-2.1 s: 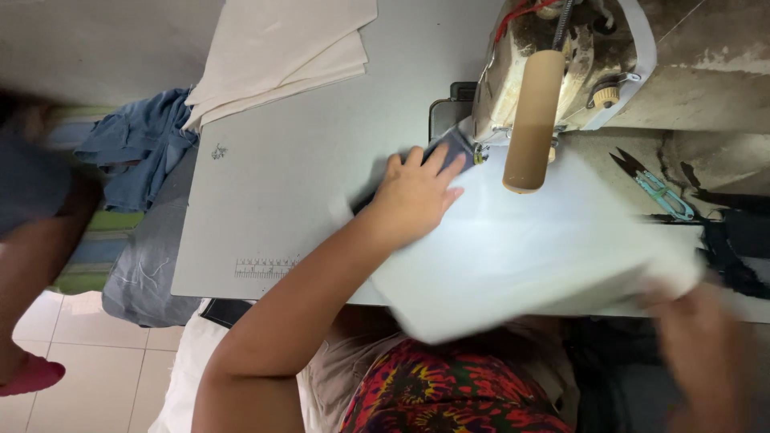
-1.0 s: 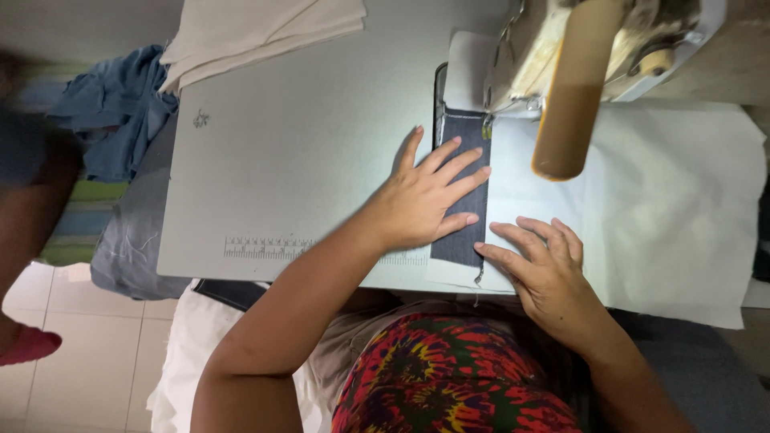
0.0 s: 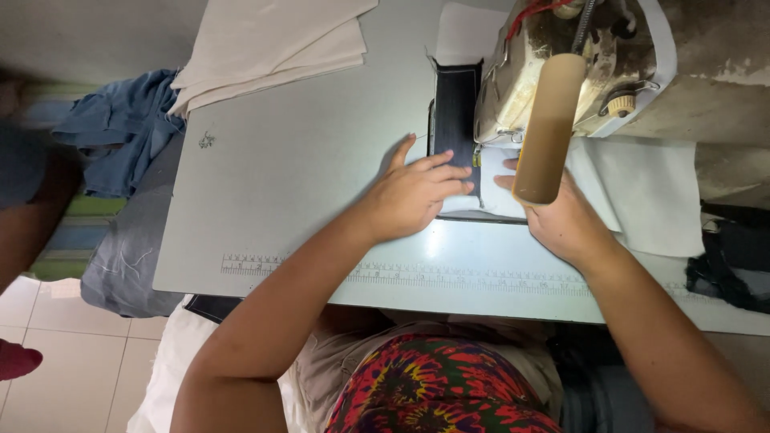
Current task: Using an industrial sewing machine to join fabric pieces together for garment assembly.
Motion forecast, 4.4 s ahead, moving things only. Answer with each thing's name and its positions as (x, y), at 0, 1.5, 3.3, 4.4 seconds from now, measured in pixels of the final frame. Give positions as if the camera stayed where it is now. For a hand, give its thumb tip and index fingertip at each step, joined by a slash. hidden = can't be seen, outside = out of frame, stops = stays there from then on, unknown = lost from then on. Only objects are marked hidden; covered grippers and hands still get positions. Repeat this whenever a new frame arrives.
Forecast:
white fabric panel with denim patch: (584, 186) (388, 106) (436, 120) (436, 120)
white fabric panel: hidden hidden outside (432, 252)
left hand: (439, 198)/(463, 194) (428, 198)/(465, 178) (256, 10)/outside (440, 309)/(433, 261)
right hand: (520, 191)/(501, 184) (657, 229)/(646, 213) (604, 246)/(588, 228) (488, 290)/(479, 260)

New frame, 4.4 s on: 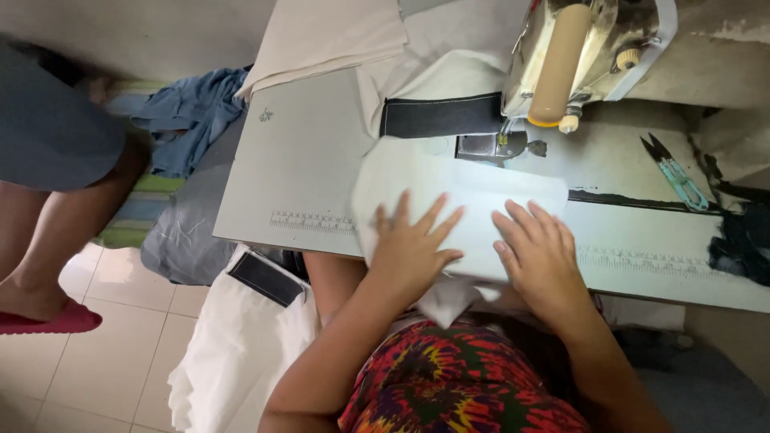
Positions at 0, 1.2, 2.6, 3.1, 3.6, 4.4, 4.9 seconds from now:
white fabric panel: (457, 210) (475, 223) (464, 223) (474, 218) (472, 224) (472, 221) (415, 217)
dark denim strip: hidden outside (492, 183) (508, 171) (502, 173) (494, 169) (444, 163)
left hand: (462, 262)/(457, 223) (502, 200)/(521, 205) (488, 175)/(471, 178) (510, 158)/(497, 161) (467, 173)/(466, 147) (434, 164)/(430, 141) (477, 207)/(497, 175)
right hand: (507, 244)/(501, 218) (734, 251)/(753, 238) (557, 199)/(563, 176) (584, 188)/(588, 173) (554, 196)/(556, 177) (553, 195)/(556, 174) (533, 191)/(509, 172)

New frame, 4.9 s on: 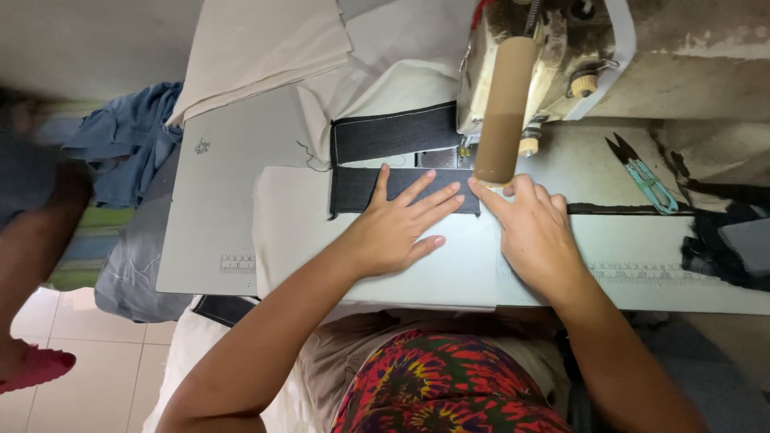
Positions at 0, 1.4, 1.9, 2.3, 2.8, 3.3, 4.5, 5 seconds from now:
white fabric panel: (379, 253) (382, 236) (417, 256) (577, 225) (562, 227) (571, 217) (577, 195) (575, 190)
dark denim strip: (404, 190) (395, 142) (394, 147) (444, 225) (441, 228) (441, 186) (445, 109) (446, 117)
left hand: (443, 238)/(463, 200) (440, 185)/(457, 150) (445, 182)/(450, 141) (464, 223)/(464, 176) (457, 209)/(464, 175) (457, 242)/(462, 194) (440, 147)/(445, 151) (456, 118)/(463, 100)
right hand: (502, 213)/(476, 192) (445, 336)/(461, 323) (534, 320)/(529, 292) (549, 260)/(549, 221) (476, 296)/(466, 271) (476, 277)/(462, 251) unknown

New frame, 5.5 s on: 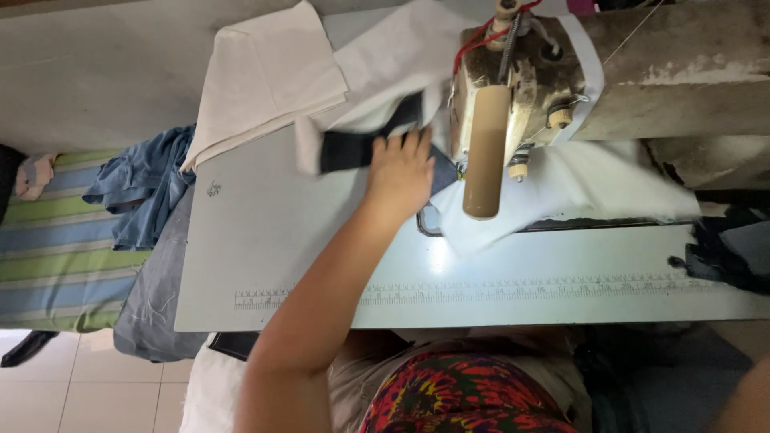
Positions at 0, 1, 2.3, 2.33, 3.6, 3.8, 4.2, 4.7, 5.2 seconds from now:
white fabric panel with denim patch: (379, 90) (379, 90) (343, 303) (340, 302) (379, 332) (338, 304) (363, 375) (369, 372) (394, 404)
white fabric panel: (547, 186) (425, 134) (342, 162) (342, 162) (367, 176) (366, 182) (375, 179) (378, 186) (377, 237)
dark denim strip: (431, 156) (418, 169) (253, 209) (253, 209) (311, 218) (267, 181) (354, 228) (368, 234) (350, 310)
turquoise thread snips: hidden (653, 199) (469, 258) (463, 263) (372, 157) (396, 249) (418, 232) (455, 282) (418, 320)
left hand: (434, 166)/(429, 142) (435, 208)/(449, 190) (314, 267)/(312, 262) (308, 266)/(299, 255) (337, 300)/(333, 280) (315, 256)/(279, 228) (402, 317)/(413, 292) (418, 314)/(415, 250) (374, 309)/(374, 301)

